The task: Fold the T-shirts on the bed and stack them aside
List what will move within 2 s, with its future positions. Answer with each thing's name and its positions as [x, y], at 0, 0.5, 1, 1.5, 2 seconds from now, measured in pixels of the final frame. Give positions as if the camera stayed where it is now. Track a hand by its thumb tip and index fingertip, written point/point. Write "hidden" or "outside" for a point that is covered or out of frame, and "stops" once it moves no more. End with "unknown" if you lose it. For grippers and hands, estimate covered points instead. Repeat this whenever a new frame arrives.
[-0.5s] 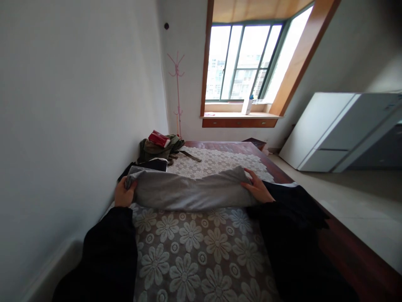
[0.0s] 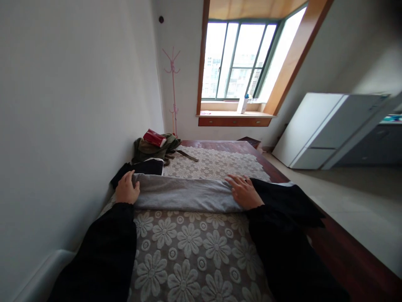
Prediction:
gray T-shirt: [187, 194] [185, 194] [185, 209] [192, 223] [191, 221]
left hand: [137, 182]/[134, 171] [131, 179]/[134, 176] [96, 233]/[105, 229] [136, 180]/[132, 177] [133, 175]/[132, 173]
right hand: [235, 190]/[224, 181] [232, 180]/[230, 180] [266, 238]/[261, 235] [233, 185]/[235, 183] [234, 185]/[234, 180]

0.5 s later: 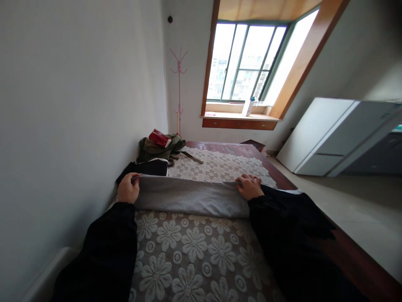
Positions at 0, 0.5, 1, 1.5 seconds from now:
gray T-shirt: [190, 196] [191, 213] [196, 226] [196, 225]
left hand: [137, 179]/[140, 176] [102, 232]/[111, 228] [141, 180]/[138, 176] [139, 175]/[138, 173]
right hand: [238, 184]/[236, 183] [275, 247]/[269, 244] [238, 189]/[241, 188] [240, 189]/[239, 184]

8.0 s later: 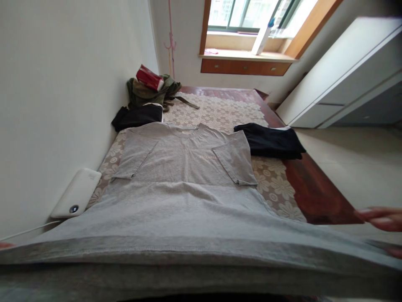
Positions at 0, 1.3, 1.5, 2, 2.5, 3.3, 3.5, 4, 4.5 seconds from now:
gray T-shirt: hidden [190, 167] [194, 160] [195, 156] [189, 155] [187, 154] [187, 153] [187, 156] [185, 160]

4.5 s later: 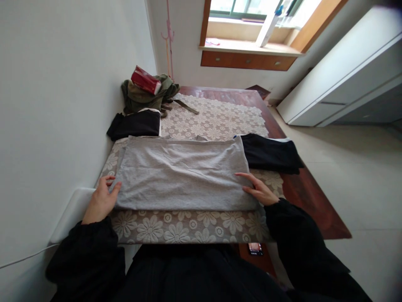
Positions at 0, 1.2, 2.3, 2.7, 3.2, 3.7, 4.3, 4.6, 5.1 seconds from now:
gray T-shirt: [183, 174] [183, 177] [186, 178] [186, 177] [186, 177] [190, 179] [193, 177] [190, 177] [187, 178]
left hand: [119, 183]/[114, 178] [116, 184]/[111, 177] [116, 189]/[110, 191] [112, 196]/[102, 189] [189, 189]/[187, 171] [138, 148]/[135, 143] [126, 142]/[126, 141] [116, 138]/[114, 135] [125, 166]/[114, 158]
right hand: [242, 187]/[238, 174] [242, 189]/[238, 170] [246, 196]/[243, 177] [252, 209]/[250, 189] [195, 184]/[190, 171] [232, 145]/[234, 136] [241, 137]/[243, 140] [239, 136]/[240, 139] [234, 145]/[237, 135]

